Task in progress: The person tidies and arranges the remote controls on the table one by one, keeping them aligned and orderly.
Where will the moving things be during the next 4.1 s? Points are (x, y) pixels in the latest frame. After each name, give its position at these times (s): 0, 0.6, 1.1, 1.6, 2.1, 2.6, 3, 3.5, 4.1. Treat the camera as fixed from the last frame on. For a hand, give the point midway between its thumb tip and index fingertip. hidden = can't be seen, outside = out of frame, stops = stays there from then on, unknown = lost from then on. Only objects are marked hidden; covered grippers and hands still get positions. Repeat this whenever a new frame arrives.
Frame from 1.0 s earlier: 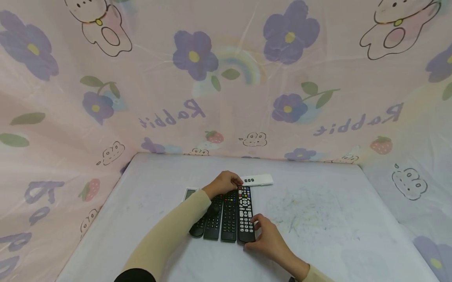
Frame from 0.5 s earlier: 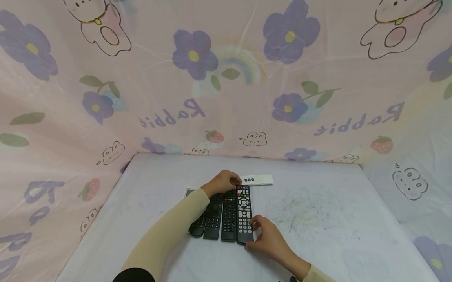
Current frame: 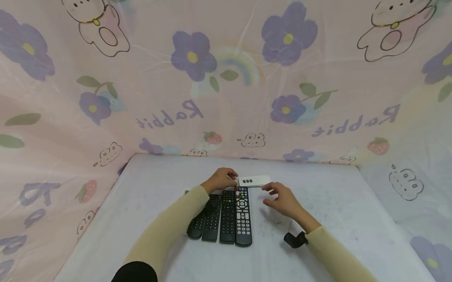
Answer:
small white remote: (255, 181) (255, 181) (253, 180) (253, 181) (254, 180) (261, 181) (265, 193) (261, 202) (259, 206)
left hand: (240, 181) (240, 182) (240, 182) (241, 182) (241, 179) (248, 174) (254, 181) (256, 187) (255, 190)
right hand: (265, 197) (266, 181) (267, 181) (267, 181) (268, 181) (275, 188) (273, 202) (268, 213) (266, 218)

